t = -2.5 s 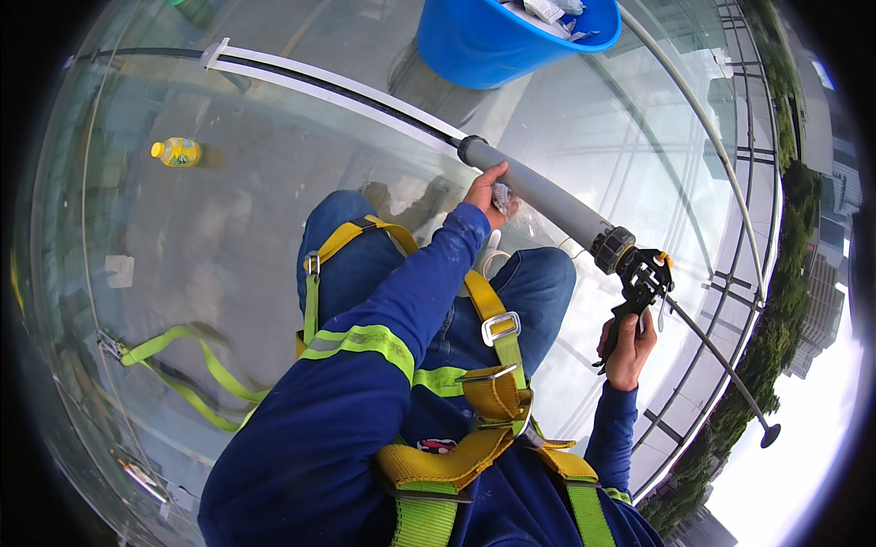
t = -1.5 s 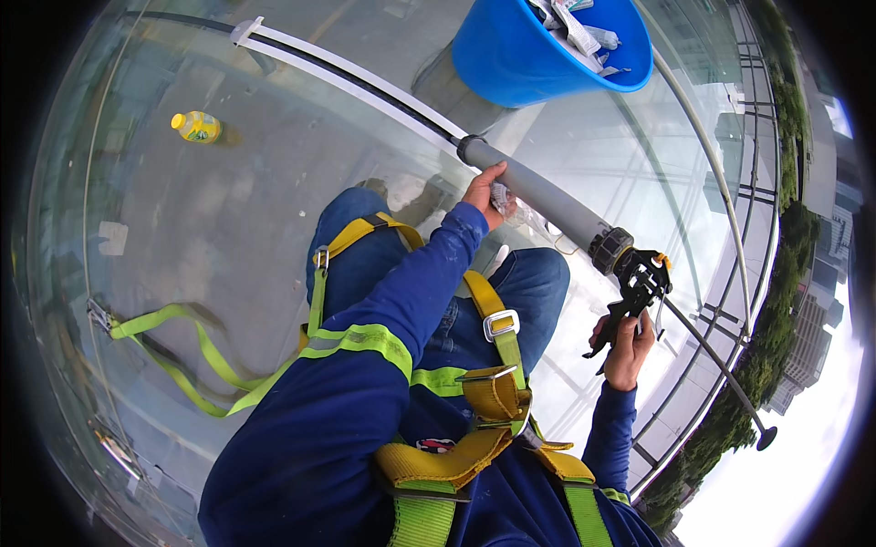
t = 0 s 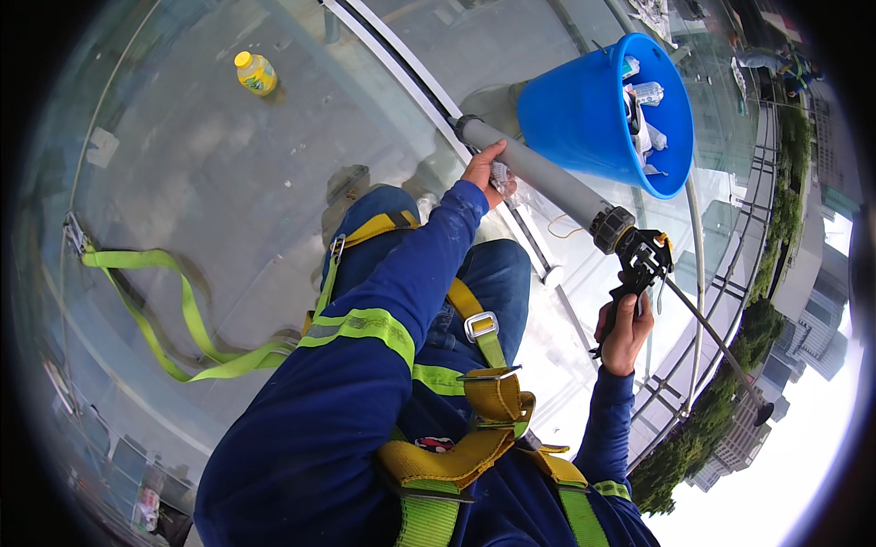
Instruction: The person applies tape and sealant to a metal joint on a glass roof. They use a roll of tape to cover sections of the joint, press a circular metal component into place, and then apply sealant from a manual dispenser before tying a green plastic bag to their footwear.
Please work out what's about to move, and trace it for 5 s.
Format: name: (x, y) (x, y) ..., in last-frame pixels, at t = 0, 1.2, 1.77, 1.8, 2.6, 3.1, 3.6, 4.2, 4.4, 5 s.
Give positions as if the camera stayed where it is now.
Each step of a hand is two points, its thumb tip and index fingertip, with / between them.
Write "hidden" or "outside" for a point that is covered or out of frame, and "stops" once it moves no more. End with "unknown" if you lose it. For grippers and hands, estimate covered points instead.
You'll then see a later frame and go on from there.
silver caulking gun: (582, 205) (575, 130) (565, 96) (564, 94) (546, 49) (532, 28) (516, 10) outside outside outside
crumpled wad of paper and clear plastic: (501, 178) (486, 131) (471, 107) (471, 106) (457, 72) (444, 55) (431, 41) (422, 27) (415, 21) (408, 18)
left hand: (502, 141)/(505, 151) (470, 91)/(478, 101) (457, 71)/(467, 81) (456, 70)/(466, 79) (440, 38)/(449, 48) (428, 23)/(437, 31) (416, 9)/(428, 18) outside/(418, 4) outside/(412, 1) outside
right hand: (633, 295)/(618, 283) (654, 209)/(633, 195) (651, 162)/(632, 161) (651, 160)/(632, 160) (639, 98)/(621, 107) (630, 59)/(608, 68) (605, 32)/(589, 44) (592, 5)/(579, 18) (581, 3)/(570, 21) outside/(560, 21)

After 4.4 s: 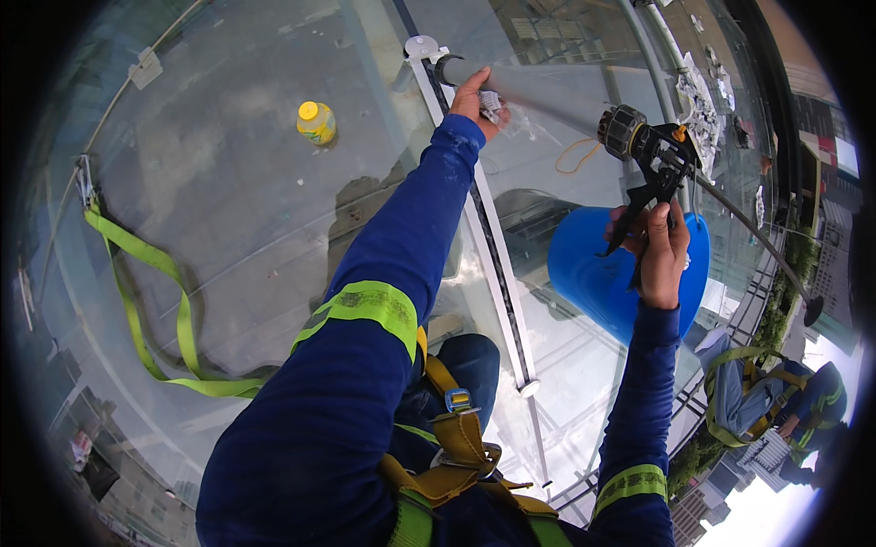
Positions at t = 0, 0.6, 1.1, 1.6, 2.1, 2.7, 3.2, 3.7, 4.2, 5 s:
silver caulking gun: (586, 116) (579, 108) (583, 113) (610, 191) (613, 283) (598, 350) (583, 396) (554, 429) (531, 448) (530, 455)
crumpled wad of paper and clear plastic: (490, 105) (484, 98) (488, 104) (515, 175) (529, 254) (528, 313) (528, 354) (517, 379) (510, 397) (511, 403)
left hand: (484, 66)/(494, 81) (477, 59)/(489, 74) (482, 65)/(492, 77) (509, 132)/(517, 144) (531, 211)/(536, 224) (538, 279)/(540, 290) (543, 324)/(542, 335) (538, 359)/(533, 367) (532, 385)/(527, 388) (533, 392)/(527, 395)
right hand: (662, 200)/(641, 194) (652, 188)/(633, 189) (664, 191)/(642, 186) (678, 278)/(659, 262) (660, 371)/(643, 353) (630, 430)/(615, 414) (602, 466)/(590, 451) (550, 491)/(542, 480) (509, 500)/(502, 493) (498, 506)/(523, 511)

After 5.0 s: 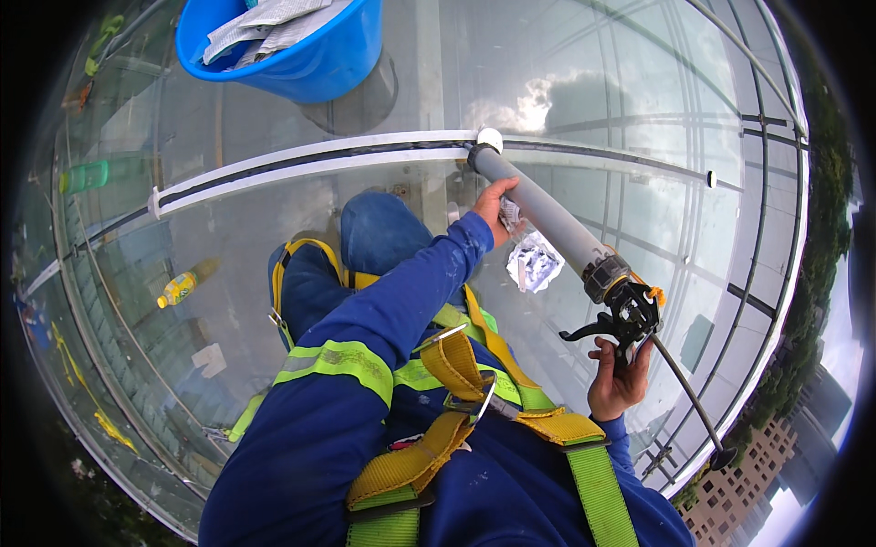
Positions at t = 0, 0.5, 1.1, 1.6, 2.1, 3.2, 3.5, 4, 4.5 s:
silver caulking gun: (575, 246) (563, 245) (588, 277) (611, 300) (586, 304) stops
crumpled wad of paper and clear plastic: (511, 215) (493, 220) (528, 262) (452, 212) (322, 240) (227, 338) (231, 328) (219, 317) (220, 312)
flat metal spatula: (451, 223) (451, 223) (451, 223) (451, 223) (451, 223) (451, 223) (446, 220) (449, 189) (415, 298)
thin roll of tape: (470, 245) (470, 245) (470, 245) (470, 245) (470, 245) (484, 237) (498, 234) stops
left hand: (512, 179)/(519, 188) (493, 185)/(502, 192) (546, 214)/(540, 208) (451, 192)/(464, 175) (287, 233)/(304, 221) (205, 340)/(212, 330) (209, 332)/(216, 324) (206, 314)/(206, 306) (230, 301)/(229, 304)
right hand: (609, 351)/(652, 331) (606, 346)/(644, 325) (586, 335)/(611, 306) (577, 322)/(595, 307) (536, 288)/(554, 278) (478, 249)/(477, 240) (461, 222)/(473, 210) (458, 197)/(464, 190) (424, 306)/(435, 293)

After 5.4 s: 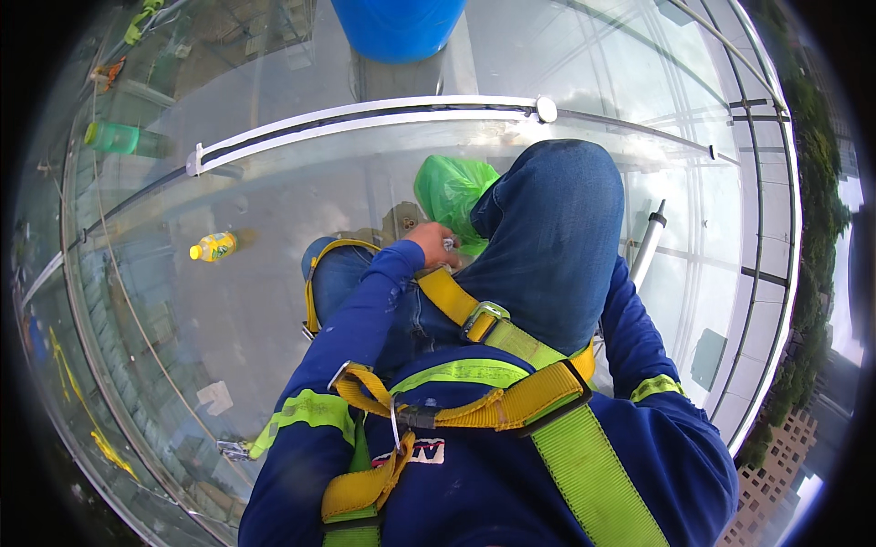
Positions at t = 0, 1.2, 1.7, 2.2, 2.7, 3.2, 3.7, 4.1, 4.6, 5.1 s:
crumpled wad of paper and clear plastic: (449, 245) (351, 68) (347, 54) (318, 75) (307, 102) (317, 104) (279, 146) (370, 194) (407, 200) (439, 206)
flat metal spatula: hidden (422, 17) (368, 13) (363, 28) (358, 45) (377, 24) (395, 7) (464, 134) (485, 165) (464, 158)
green plastic bag: (453, 196) (453, 196) (453, 196) (453, 196) (453, 196) (453, 196) (453, 196) (453, 196) (430, 183) (419, 178)
left hand: (447, 258)/(442, 240) (325, 68)/(325, 41) (347, 53)/outside (325, 57)/(324, 58) (311, 91)/(296, 57) (292, 104)/(304, 53) (230, 129)/(256, 133) (394, 190)/(388, 176) (417, 188)/(414, 189) (446, 206)/(442, 206)
right hand: (567, 220)/(558, 217) (448, 50)/(438, 39) (406, 47)/(396, 34) (369, 88)/(368, 77) (346, 124)/(337, 67) (347, 151)/(307, 83) (372, 74)/(382, 13) (461, 154)/(461, 153) (475, 189)/(478, 182) (457, 187)/(454, 178)

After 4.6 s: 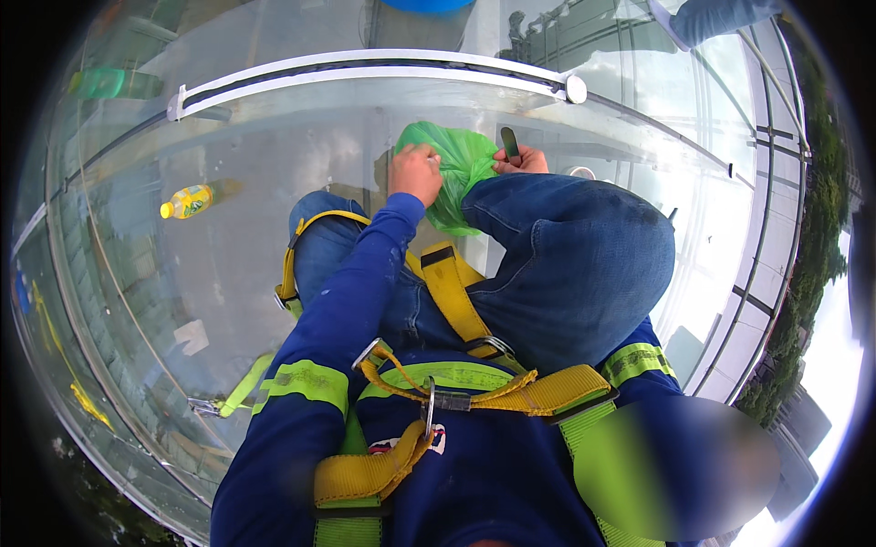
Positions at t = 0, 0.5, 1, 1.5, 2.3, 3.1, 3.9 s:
crumpled wad of paper and clear plastic: (416, 168) (449, 178) (435, 200) (433, 211) (430, 228) (434, 218) (389, 199)
flat metal spatula: (511, 145) (489, 133) (502, 165) hidden hidden hidden hidden
green plastic bag: (453, 165) (443, 155) (442, 166) (434, 168) (435, 169) (436, 167) (425, 183)
left hand: (429, 156)/(425, 156) (457, 181)/(452, 179) (456, 210)/(441, 209) (437, 235)/(427, 221) (439, 241)/(436, 233) (446, 228)/(435, 227) (415, 198)/(408, 207)
right hand: (492, 167)/(497, 159) (474, 162)/(471, 151) (477, 196)/(484, 179) (472, 223)/(478, 204) (470, 240)/(474, 218) (490, 234)/(493, 212) (534, 193)/(544, 175)

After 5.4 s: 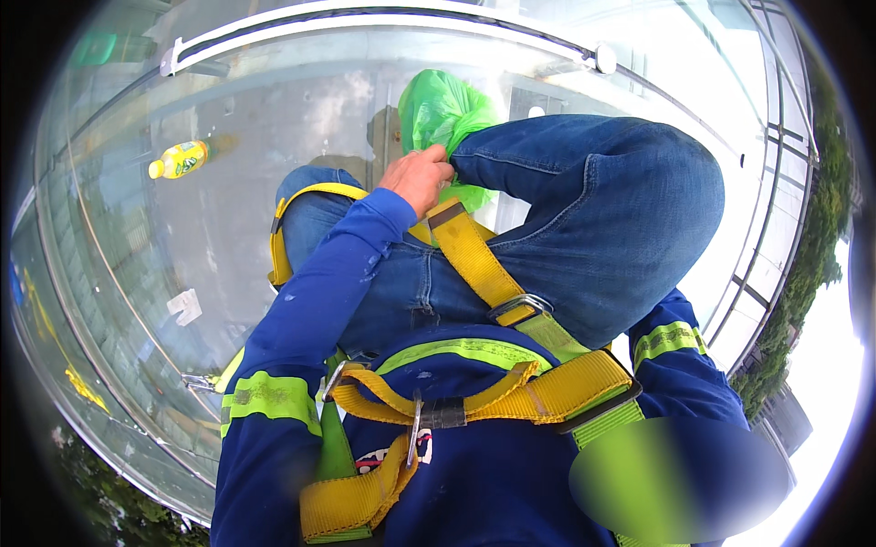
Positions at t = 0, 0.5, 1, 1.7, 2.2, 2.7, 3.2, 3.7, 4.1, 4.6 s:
flat metal spatula: hidden (483, 219) hidden hidden hidden (464, 78) (465, 19) outside outside hidden
green plastic bag: (442, 120) (442, 120) (450, 117) (436, 124) (419, 108) (384, 111) (388, 77) (311, 89) outside outside
left hand: (439, 183)/(445, 178) (443, 209)/(437, 202) (422, 211)/(395, 212) (385, 128)/(375, 134) (387, 135)/(362, 116) (345, 109)/(328, 101) (330, 101)/(314, 81) (238, 196)/(223, 171) unknown
right hand: (513, 136)/(509, 139) (476, 190)/(469, 190) (495, 181)/(491, 178) (496, 168)/(491, 163) (478, 149)/(474, 142) (449, 85)/(442, 74) (460, 81)/(458, 70) (409, 20)/(380, 5) outside unknown

